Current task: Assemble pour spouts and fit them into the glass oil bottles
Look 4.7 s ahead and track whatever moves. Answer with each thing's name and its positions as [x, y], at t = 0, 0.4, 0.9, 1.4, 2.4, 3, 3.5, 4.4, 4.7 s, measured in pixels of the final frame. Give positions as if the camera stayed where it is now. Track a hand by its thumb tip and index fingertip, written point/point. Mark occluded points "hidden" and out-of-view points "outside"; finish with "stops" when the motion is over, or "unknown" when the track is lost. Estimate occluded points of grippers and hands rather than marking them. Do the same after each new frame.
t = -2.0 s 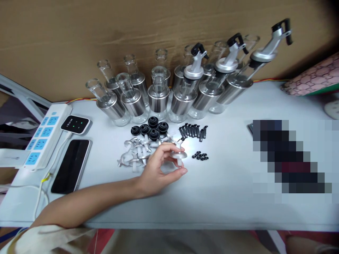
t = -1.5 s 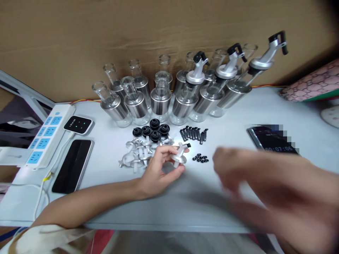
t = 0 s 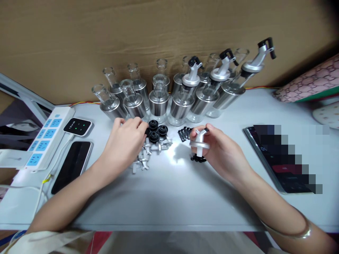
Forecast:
silver pour spout body: [200, 142] [207, 140] [188, 147] [187, 150] [186, 159] [184, 158] [183, 160] [175, 149] [176, 150]
black ribbed stopper: [168, 151] [186, 166] [179, 159] [181, 156] [182, 167] [180, 165] [179, 167] [174, 154] [176, 155]
left hand: [144, 132]/[147, 132] [182, 172]/[182, 169] [178, 169]/[173, 162] [175, 167]/[177, 160] [182, 178]/[190, 156] [180, 174]/[188, 155] [180, 176]/[187, 156] [173, 160]/[178, 143] [173, 162]/[178, 148]
right hand: [202, 124]/[197, 134] [207, 121]/[202, 135] [195, 133]/[187, 142] [189, 135]/[187, 144] [182, 144]/[185, 156] [181, 145]/[183, 155] [179, 147]/[181, 157] [178, 159]/[175, 146] [181, 160]/[175, 151]

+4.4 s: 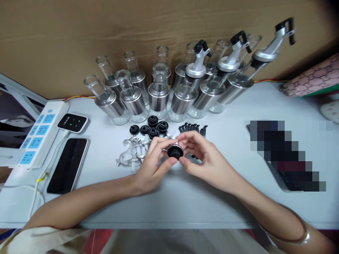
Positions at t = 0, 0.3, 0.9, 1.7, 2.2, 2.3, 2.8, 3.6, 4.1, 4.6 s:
silver pour spout body: [176, 147] [177, 147] [177, 152] [177, 152] [176, 158] [176, 158] [175, 160] [173, 147] [171, 152] [175, 155]
black ribbed stopper: [175, 152] [177, 153] [177, 158] [177, 159] [176, 164] [176, 164] [175, 166] [172, 155] [170, 159] [169, 159]
left hand: [174, 158]/[179, 140] [174, 161]/[180, 146] [175, 166]/[179, 151] [176, 168]/[174, 150] [174, 174]/[174, 155] [174, 174]/[172, 158] [177, 175]/[168, 162] [177, 164]/[173, 147] [174, 165]/[175, 155] [174, 165]/[176, 157]
right hand: [179, 158]/[176, 143] [182, 158]/[176, 149] [184, 164]/[179, 155] [183, 168]/[176, 156] [182, 173]/[179, 163] [182, 173]/[179, 165] [183, 174]/[180, 169] [176, 158]/[178, 155] [203, 127]/[199, 130] [213, 127]/[211, 129]

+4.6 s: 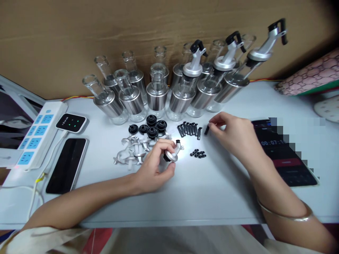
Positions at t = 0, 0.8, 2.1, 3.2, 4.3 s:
black spout lever cap: [207, 130] [186, 145] [185, 146] [187, 153] [189, 153]
left hand: [173, 163]/[174, 155] [179, 165]/[178, 144] [181, 165]/[180, 144] [184, 174]/[184, 151] [183, 172]/[187, 149]
right hand: [211, 126]/[209, 127] [185, 141]/[178, 138] [186, 154]/[177, 140] [186, 161]/[183, 149] [190, 157]/[186, 148]

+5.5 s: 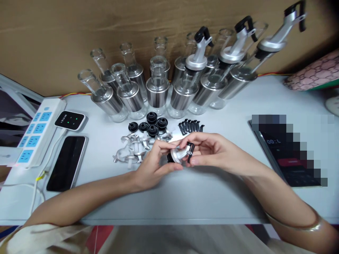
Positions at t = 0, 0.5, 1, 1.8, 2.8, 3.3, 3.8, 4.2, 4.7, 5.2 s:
silver pour spout body: [180, 154] [181, 152] [184, 148] [176, 148] [178, 149] [177, 149] [175, 147] [193, 143] [188, 148] [194, 148]
black ribbed stopper: [171, 157] [171, 151] [175, 151] [175, 153] [178, 158] [178, 158] [176, 156] [200, 150] [199, 149] [204, 149]
black spout lever cap: [191, 151] [193, 151] [196, 143] [174, 141] [180, 137] [175, 137] [173, 135] [180, 135] [178, 149] [179, 152]
left hand: [183, 169]/[174, 149] [179, 166]/[178, 146] [181, 165]/[178, 145] [174, 155]/[168, 155] [179, 167]/[178, 150] [183, 167]/[179, 151] [180, 162]/[174, 149] [176, 157]/[169, 137] [179, 156]/[171, 150] [180, 160]/[175, 152]
right hand: [187, 161]/[181, 151] [190, 161]/[185, 152] [195, 141]/[186, 144] [179, 158]/[179, 151] [178, 165]/[185, 144] [179, 159]/[184, 149] [177, 158]/[183, 149] [197, 145]/[188, 136] [193, 140]/[185, 144] [192, 135]/[191, 145]

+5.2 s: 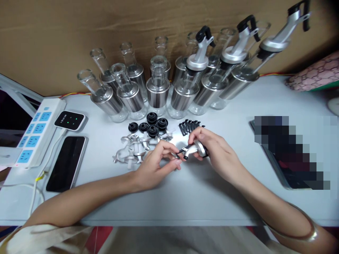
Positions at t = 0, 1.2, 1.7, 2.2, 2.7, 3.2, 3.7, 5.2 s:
silver pour spout body: [195, 149] [192, 149] [191, 150] [190, 149] [190, 158] [197, 159] [189, 109] hidden
black ribbed stopper: [205, 150] [202, 151] [202, 151] [200, 152] [201, 160] hidden hidden hidden
black spout lever cap: [180, 153] [181, 155] [179, 154] [177, 153] [178, 163] [183, 134] [188, 107] hidden
glass oil bottle with steel sleeve: [158, 93] [158, 93] [158, 93] [158, 93] [158, 93] [158, 93] [158, 93] [197, 136]
left hand: [180, 162]/[175, 153] [178, 160]/[174, 154] [177, 159]/[170, 158] [177, 158]/[167, 160] [179, 165]/[173, 160] [184, 160]/[176, 163] [180, 166]/[180, 167] [190, 183]/[173, 137]
right hand: [193, 136]/[191, 146] [175, 162]/[183, 147] [176, 162]/[183, 148] [174, 161]/[178, 144] [172, 170]/[175, 152] [181, 158]/[181, 160] [184, 112]/[176, 112] unknown

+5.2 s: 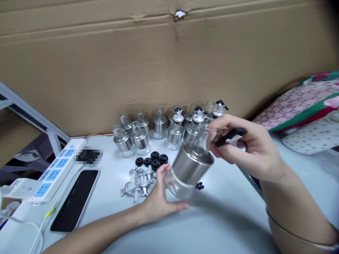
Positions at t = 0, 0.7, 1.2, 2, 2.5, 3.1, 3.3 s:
silver pour spout body: [236, 143] [198, 153] [196, 129] [184, 144] [182, 146] [183, 148] [183, 149]
black ribbed stopper: hidden hidden [194, 139] [182, 151] [181, 153] [182, 155] [182, 156]
black spout lever cap: [230, 136] [193, 149] [199, 112] [188, 135] [187, 135] stops
glass oil bottle with steel sleeve: [189, 167] [182, 186] [182, 183] [182, 186] [182, 186] [184, 189] [184, 189]
left hand: [190, 211]/[173, 169] [192, 221]/[182, 175] [191, 215]/[180, 178] [192, 218]/[180, 177] [192, 218]/[180, 177] [192, 220]/[182, 180] [192, 221]/[182, 180]
right hand: [214, 145]/[210, 143] [190, 163]/[183, 159] [195, 112]/[190, 128] [182, 129]/[178, 138] [177, 133]/[177, 146] [177, 137]/[180, 149] [176, 139]/[179, 150]

